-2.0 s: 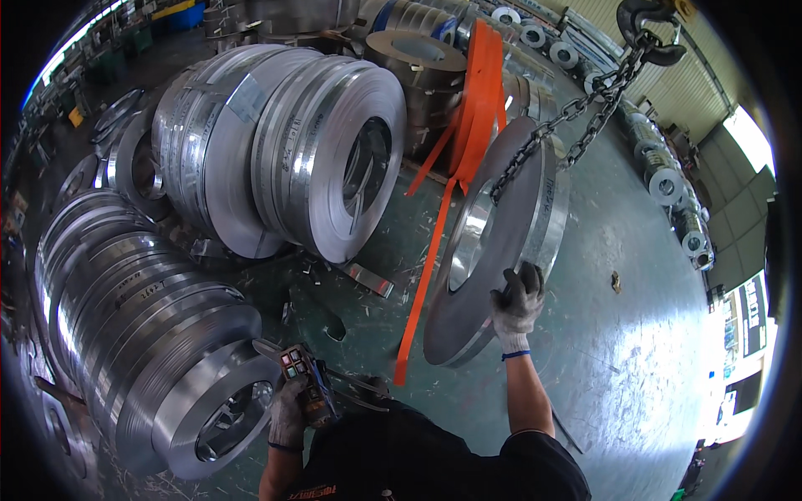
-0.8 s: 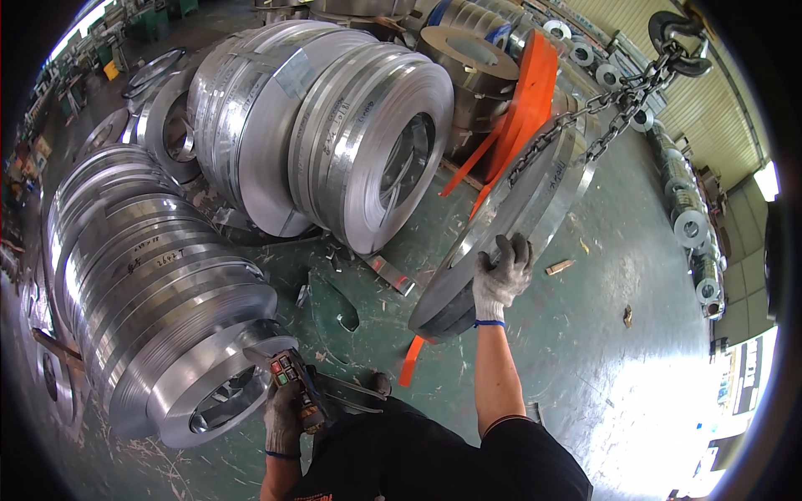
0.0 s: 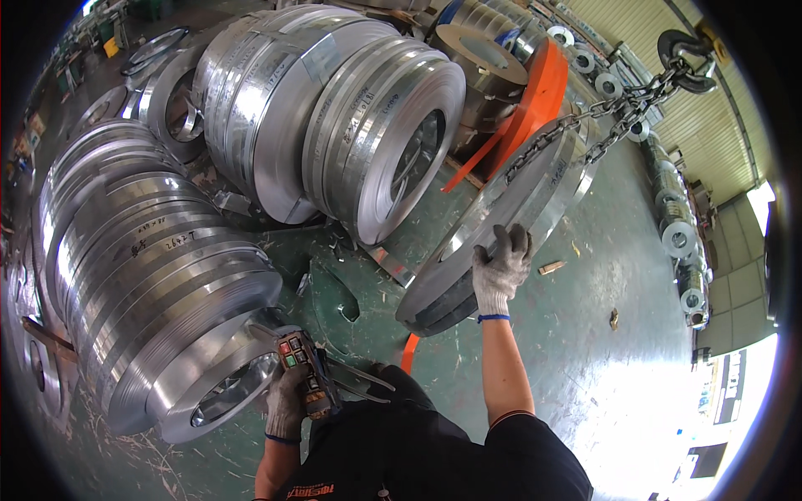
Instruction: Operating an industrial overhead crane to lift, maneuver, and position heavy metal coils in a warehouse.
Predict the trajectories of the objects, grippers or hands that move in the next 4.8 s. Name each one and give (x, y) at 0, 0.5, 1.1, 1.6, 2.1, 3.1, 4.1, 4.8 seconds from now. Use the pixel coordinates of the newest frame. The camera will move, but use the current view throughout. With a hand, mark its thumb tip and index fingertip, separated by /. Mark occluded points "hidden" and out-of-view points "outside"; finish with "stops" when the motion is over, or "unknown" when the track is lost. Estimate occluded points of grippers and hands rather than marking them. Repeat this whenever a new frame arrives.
narrow steel coil with blue handwriting: (496, 228) (483, 237) (482, 237) (506, 218) (518, 214) (513, 210) (505, 200) (487, 197)
crane remote control bunched with tin snips: (307, 372) (337, 354) (352, 351) (358, 341) (383, 325) (363, 305) (352, 316) (339, 318)
left hand: (299, 372)/(301, 349) (332, 354)/(326, 330) (348, 366)/(342, 326) (361, 354)/(349, 316) (385, 336)/(373, 301) (362, 313)/(357, 284) (348, 329)/(347, 294) (332, 331)/(334, 296)
right hand: (482, 253)/(497, 234) (480, 262)/(487, 244) (487, 260)/(493, 246) (499, 260)/(506, 249) (505, 274)/(511, 261) (503, 275)/(510, 262) (480, 257)/(491, 243) (456, 235)/(464, 219)

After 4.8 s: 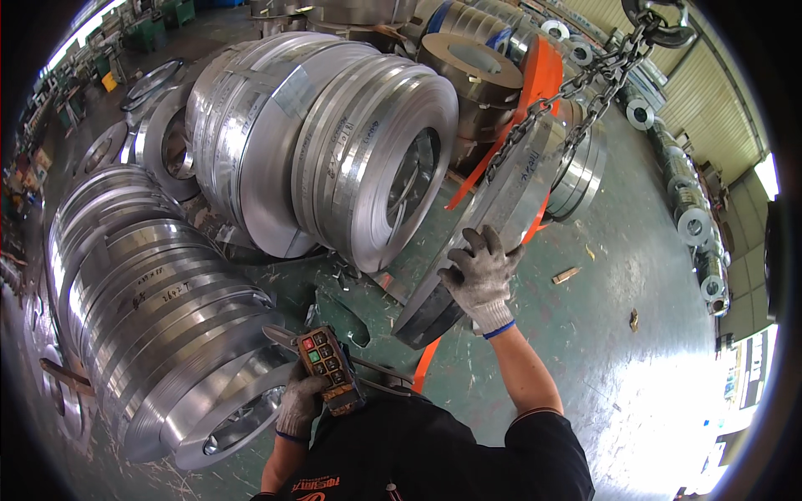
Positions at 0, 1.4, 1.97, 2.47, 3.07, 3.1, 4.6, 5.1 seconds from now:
narrow steel coil with blue handwriting: (482, 232) (478, 247) (481, 260) (491, 265) (487, 257) (486, 256) (454, 206) (461, 185)
crane remote control bunched with tin snips: (330, 369) (325, 385) (333, 386) (341, 388) (343, 389) (343, 388) (358, 344) (366, 337)
left hand: (321, 384)/(325, 345) (318, 399)/(323, 357) (328, 398)/(332, 360) (334, 400)/(338, 363) (339, 403)/(342, 361) (338, 402)/(341, 361) (353, 333)/(345, 323) (360, 327)/(355, 311)
right hand: (450, 276)/(458, 258) (441, 302)/(438, 293) (466, 336)/(460, 326) (480, 345)/(472, 341) (477, 338)/(469, 331) (476, 337)/(467, 330) (459, 195)/(456, 163) (443, 202)/(440, 178)

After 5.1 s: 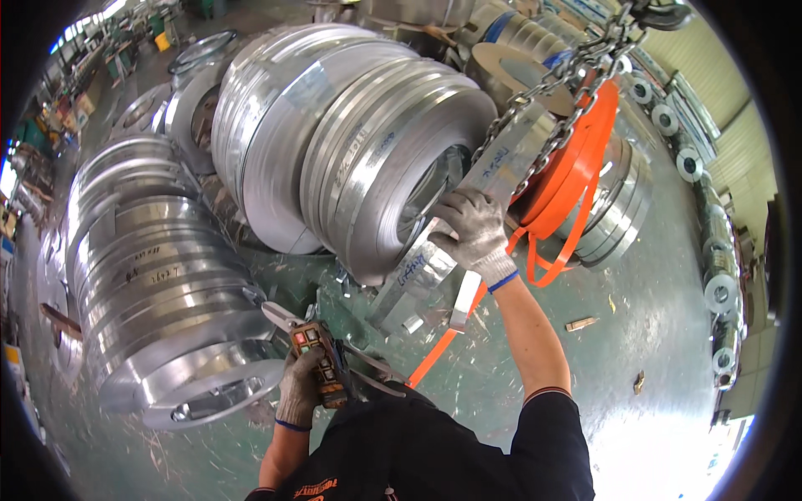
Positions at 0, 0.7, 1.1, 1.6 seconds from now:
narrow steel coil with blue handwriting: (461, 223) (464, 233) (484, 243) (515, 232)
crane remote control bunched with tin snips: (321, 363) (318, 371) (347, 369) (437, 334)
left hand: (316, 354)/(318, 334) (313, 362)/(313, 342) (341, 359)/(344, 341) (434, 327)/(424, 307)
right hand: (436, 238)/(437, 211) (436, 240)/(442, 220) (462, 244)/(468, 229) (475, 235)/(475, 213)

